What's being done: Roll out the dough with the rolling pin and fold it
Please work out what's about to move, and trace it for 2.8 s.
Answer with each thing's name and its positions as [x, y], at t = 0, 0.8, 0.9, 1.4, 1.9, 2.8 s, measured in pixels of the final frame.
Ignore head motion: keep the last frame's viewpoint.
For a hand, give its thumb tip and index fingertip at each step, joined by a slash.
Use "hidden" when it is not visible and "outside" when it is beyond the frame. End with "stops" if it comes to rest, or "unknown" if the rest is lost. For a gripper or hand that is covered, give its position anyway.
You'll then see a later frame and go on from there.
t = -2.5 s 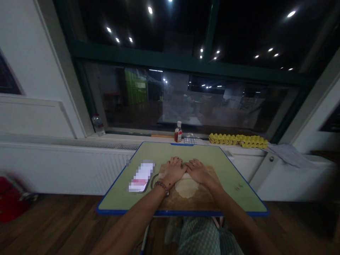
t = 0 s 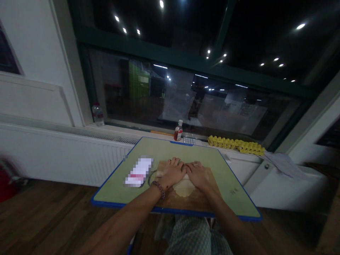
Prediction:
wooden rolling pin: [185, 176] [183, 170] [183, 172] [185, 175] [183, 170] [186, 177]
left hand: [184, 168]/[182, 167] [181, 161]/[177, 158] [182, 162]/[178, 160] [185, 168]/[184, 166] [180, 159]/[177, 156] [185, 170]/[184, 168]

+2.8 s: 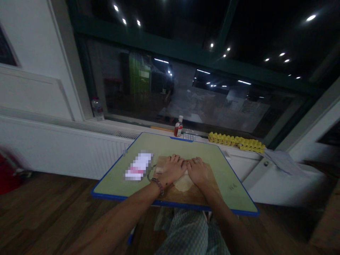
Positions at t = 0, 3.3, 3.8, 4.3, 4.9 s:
wooden rolling pin: [185, 173] [183, 171] [183, 168] [181, 165] [181, 164]
left hand: [184, 165]/[183, 164] [183, 166]/[186, 163] [183, 159]/[180, 152] [178, 153]/[175, 152] [177, 151]/[175, 150]
right hand: [189, 166]/[188, 164] [184, 166]/[183, 158] [186, 159]/[185, 155] unknown

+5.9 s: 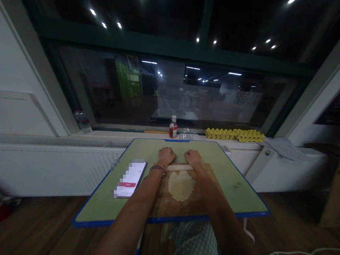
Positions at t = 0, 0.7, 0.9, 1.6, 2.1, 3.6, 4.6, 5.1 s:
wooden rolling pin: [179, 167] [179, 167] [179, 168] [179, 167] [180, 168] [182, 173] [182, 178] [182, 181]
left hand: [173, 154]/[172, 154] [173, 154]/[172, 154] [173, 154]/[172, 154] [173, 154]/[173, 155] [174, 156]/[172, 155] [179, 165]/[177, 164] [182, 172]/[181, 165] [184, 177]/[183, 167]
right hand: [187, 153]/[186, 155] [187, 153]/[185, 155] [187, 153]/[186, 155] [186, 155]/[187, 155] [187, 166]/[189, 158] unknown

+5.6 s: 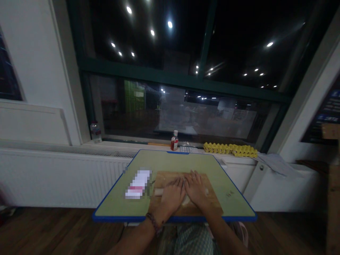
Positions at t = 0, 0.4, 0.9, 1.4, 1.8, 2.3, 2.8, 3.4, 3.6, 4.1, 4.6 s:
wooden rolling pin: [182, 191] [182, 194] [182, 198] [183, 203] [183, 206] [183, 195] [183, 192] [183, 196] [183, 198] [183, 188] [183, 189]
left hand: [183, 187]/[184, 180] [183, 193]/[185, 183] [185, 201]/[185, 189] [178, 212]/[184, 197] [176, 215]/[179, 197] [179, 196]/[181, 185] [179, 185]/[178, 182] [175, 203]/[178, 188] [175, 209]/[177, 193] [178, 188]/[177, 180] [179, 188]/[178, 184]
right hand: [187, 182]/[185, 178] [187, 186]/[186, 180] [191, 193]/[187, 187] [193, 211]/[190, 199] [191, 214]/[193, 196] [189, 194]/[188, 185] [185, 198]/[186, 186] [186, 207]/[187, 192] [189, 213]/[187, 199] [190, 189]/[186, 182] [190, 188]/[189, 182]

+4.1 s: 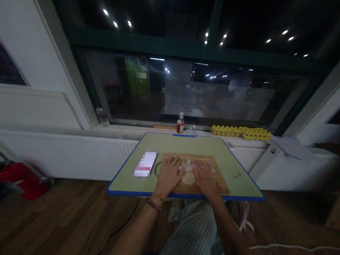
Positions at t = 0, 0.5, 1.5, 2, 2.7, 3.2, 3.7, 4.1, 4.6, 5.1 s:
wooden rolling pin: [188, 169] [188, 170] [187, 172] [188, 172] [188, 170] [188, 169] [188, 171] [188, 171] [188, 173] [188, 177]
left hand: [183, 169]/[182, 162] [184, 169]/[183, 166] [181, 172]/[183, 166] [182, 173]/[184, 168] [183, 171]/[184, 168] [183, 171]/[184, 168] [182, 172]/[183, 168] [182, 173]/[184, 169] [182, 175]/[184, 168] [173, 188]/[177, 173]
right hand: [195, 170]/[191, 164] [195, 170]/[194, 164] [192, 175]/[192, 167] [189, 178]/[188, 168] [191, 175]/[191, 167] [191, 175]/[191, 167] [190, 175]/[190, 167] [191, 176]/[190, 168] [194, 186]/[193, 173] [200, 191]/[199, 177]

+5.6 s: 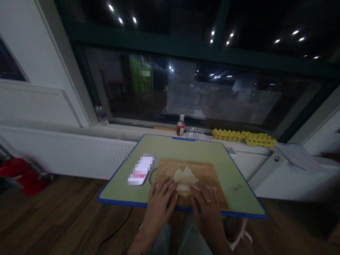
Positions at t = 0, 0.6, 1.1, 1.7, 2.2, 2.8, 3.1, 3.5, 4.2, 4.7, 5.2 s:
left hand: [174, 195]/[179, 184] [181, 191]/[185, 187] [183, 192]/[184, 187] stops
right hand: [194, 200]/[189, 189] [190, 193]/[189, 186] stops

